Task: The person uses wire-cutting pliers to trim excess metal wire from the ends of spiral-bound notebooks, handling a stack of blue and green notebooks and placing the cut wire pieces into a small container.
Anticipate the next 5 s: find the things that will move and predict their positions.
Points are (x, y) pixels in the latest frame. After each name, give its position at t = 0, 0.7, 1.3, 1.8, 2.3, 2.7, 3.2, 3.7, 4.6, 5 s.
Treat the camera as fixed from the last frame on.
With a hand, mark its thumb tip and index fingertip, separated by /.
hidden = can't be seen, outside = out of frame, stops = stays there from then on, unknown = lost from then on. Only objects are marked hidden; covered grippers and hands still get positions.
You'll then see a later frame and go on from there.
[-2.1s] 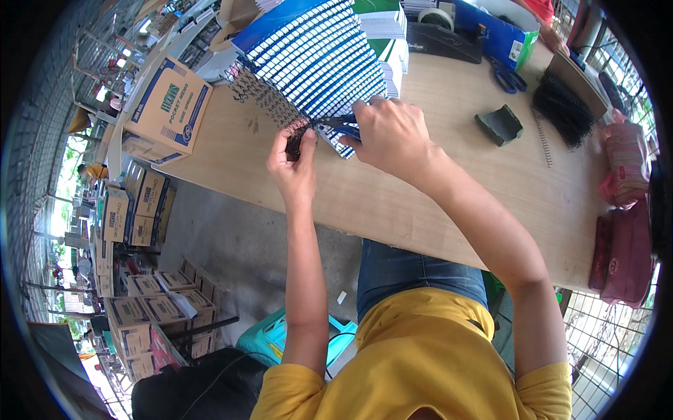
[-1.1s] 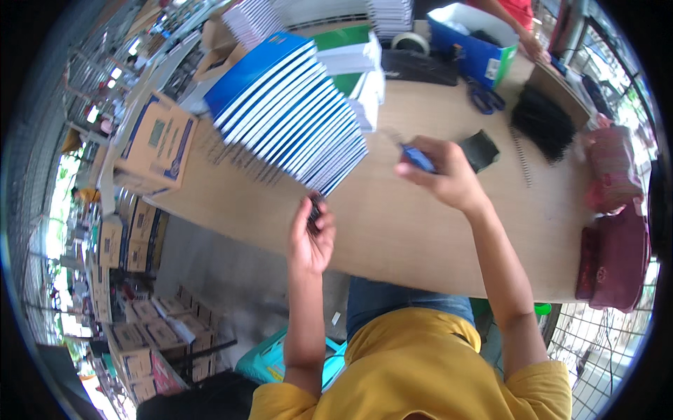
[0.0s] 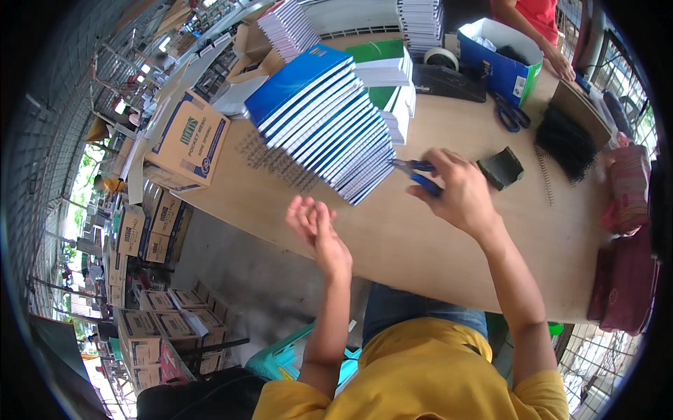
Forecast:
blue-handled wire-cutting pliers: (416, 172) (344, 176) (346, 173) (339, 173) (342, 174) (337, 173) (334, 169) (331, 173) stops
left hand: (327, 204)/(309, 192) (310, 180)/(302, 173) stops
right hand: (417, 189)/(429, 162) (355, 193)/(366, 164) (355, 189)/(370, 164) (354, 189)/(365, 171) (361, 188)/(366, 167) (356, 187)/(365, 162) (358, 187)/(365, 162) (351, 191)/(360, 168) (346, 190)/(361, 167) (350, 192)/(363, 180)

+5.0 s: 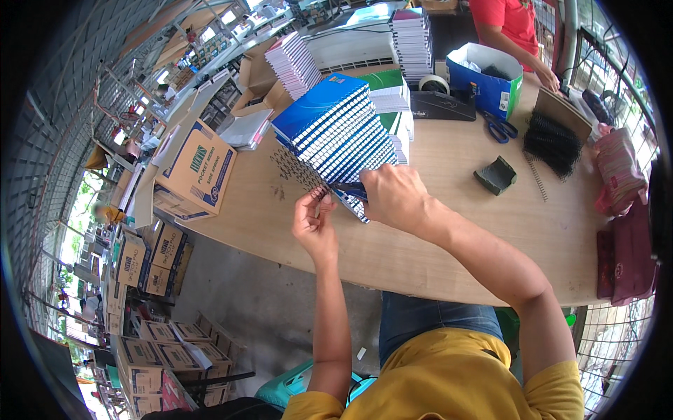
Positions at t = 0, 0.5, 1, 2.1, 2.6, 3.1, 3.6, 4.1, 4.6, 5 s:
blue-handled wire-cutting pliers: (351, 189) (350, 182) (350, 179) (341, 173) (342, 169) (344, 163) (340, 167) (333, 163) (327, 158) (337, 153)
bunch of black wire offcuts: (317, 203) (319, 204) (308, 198) (305, 196) (299, 194) (298, 191) (293, 191) (288, 187) (282, 184) (280, 184)
left hand: (327, 195)/(319, 189) (309, 195)/(312, 183) (313, 182)/(315, 183) (308, 179)/(311, 177) (303, 177)/(306, 172) (301, 175)/(305, 172) (298, 174)/(303, 171) (293, 169)/(293, 165) (287, 167)/(289, 162) (286, 168)/(287, 164)
right hand: (367, 203)/(378, 192) (363, 198)/(376, 175) (372, 194)/(377, 172) (366, 188)/(369, 169) (365, 183)/(368, 160) (366, 180)/(369, 158) (364, 179)/(366, 160) (357, 178)/(359, 161) (354, 174)/(356, 153) (360, 175)/(363, 150)

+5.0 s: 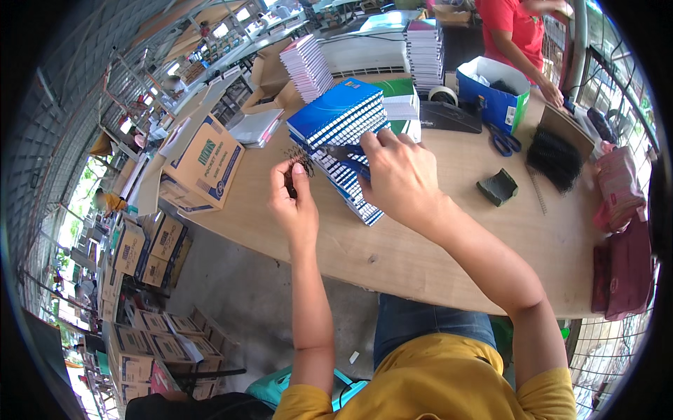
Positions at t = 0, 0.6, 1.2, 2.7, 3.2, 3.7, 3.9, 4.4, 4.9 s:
blue-handled wire-cutting pliers: (348, 155) (343, 153) (348, 144) (497, 211) (493, 211) (470, 196) (465, 177) (454, 144) (456, 145)
bunch of black wire offcuts: (290, 182) (292, 169) hidden (463, 180) hidden hidden hidden hidden hidden
left hand: (297, 166)/(298, 162) (298, 151)/(299, 141) (305, 153)/(305, 145) (462, 162)/(475, 161) (486, 62)/(486, 76) (321, 41)/(296, 21) (246, 70)/(241, 62) (245, 113)/(256, 103) (266, 112)/(275, 103)
right hand: (368, 177)/(373, 154) (367, 171)/(369, 155) (376, 150)/(369, 129) (513, 196)/(486, 202) (502, 200)/(476, 204) (493, 174)/(471, 165) (486, 165)/(468, 153) (481, 132)/(445, 131) (484, 121)/(451, 117)

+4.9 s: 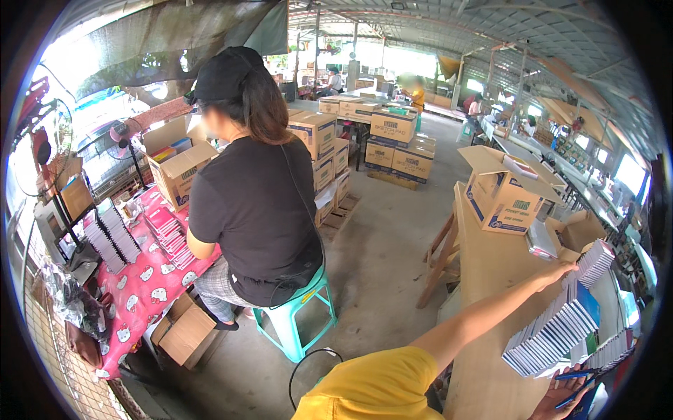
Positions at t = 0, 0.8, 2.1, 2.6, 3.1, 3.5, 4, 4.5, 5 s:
blue-handled wire-cutting pliers: (575, 383) (576, 393) (561, 340) (557, 331) (556, 332) (554, 332) (547, 340) stops
left hand: (578, 264)/(579, 264) (586, 280)/(584, 289) (577, 291)/(581, 293) stops
right hand: (588, 391)/(590, 373) (586, 397)/(590, 376) (545, 345)/(567, 345) (546, 335)/(568, 334) (549, 334)/(558, 335) (544, 335)/(559, 337) (553, 336)/(547, 334) (536, 334)/(549, 336) (533, 337)/(550, 341)

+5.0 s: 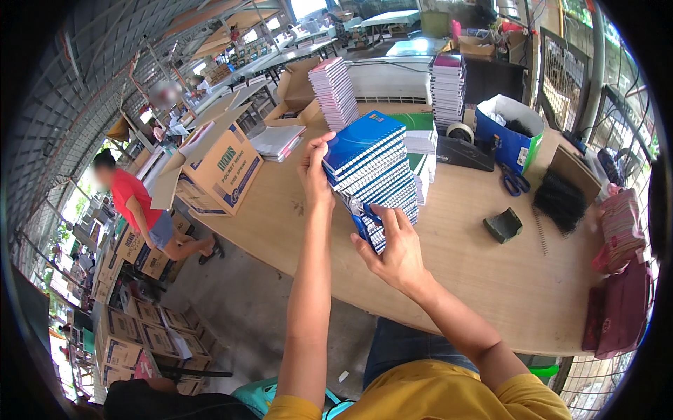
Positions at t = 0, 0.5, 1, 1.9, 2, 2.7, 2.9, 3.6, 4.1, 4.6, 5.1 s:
blue-handled wire-cutting pliers: (365, 219) (367, 220) (374, 225) (370, 225) (372, 225) (371, 231) (367, 229) (378, 239) stops
right hand: (358, 239)/(376, 209) (364, 235)/(377, 213) (373, 222)/(365, 223) (368, 242)/(380, 220) (369, 244)/(383, 219) (369, 249)/(384, 223) (371, 240)/(373, 234) (373, 244)/(375, 234) (377, 244)/(376, 240) (377, 254)/(390, 230) (381, 248)/(384, 242)

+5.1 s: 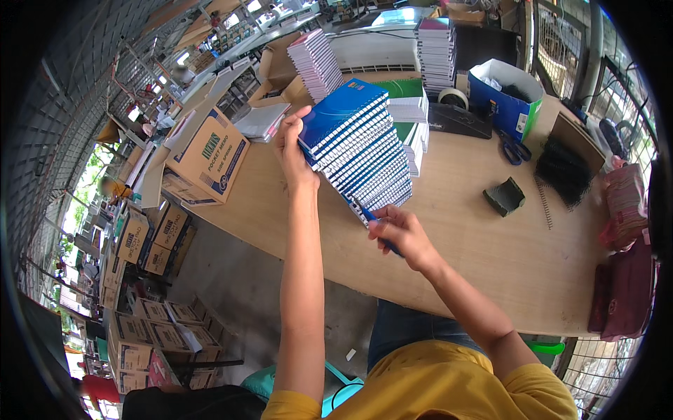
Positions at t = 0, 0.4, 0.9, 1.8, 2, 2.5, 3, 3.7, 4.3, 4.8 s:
blue-handled wire-cutting pliers: (371, 219) (371, 219) (372, 220) (381, 231) (375, 225) (375, 229) (382, 235) (379, 229) (376, 232) (379, 237)
right hand: (372, 227)/(376, 220) (373, 232)/(377, 220) (371, 237)/(384, 215) (379, 229)/(381, 224) (375, 239)/(390, 217) (373, 245)/(386, 222) (380, 233)/(379, 234) (377, 241)/(386, 226) (376, 248)/(388, 225) (380, 239)/(384, 238)

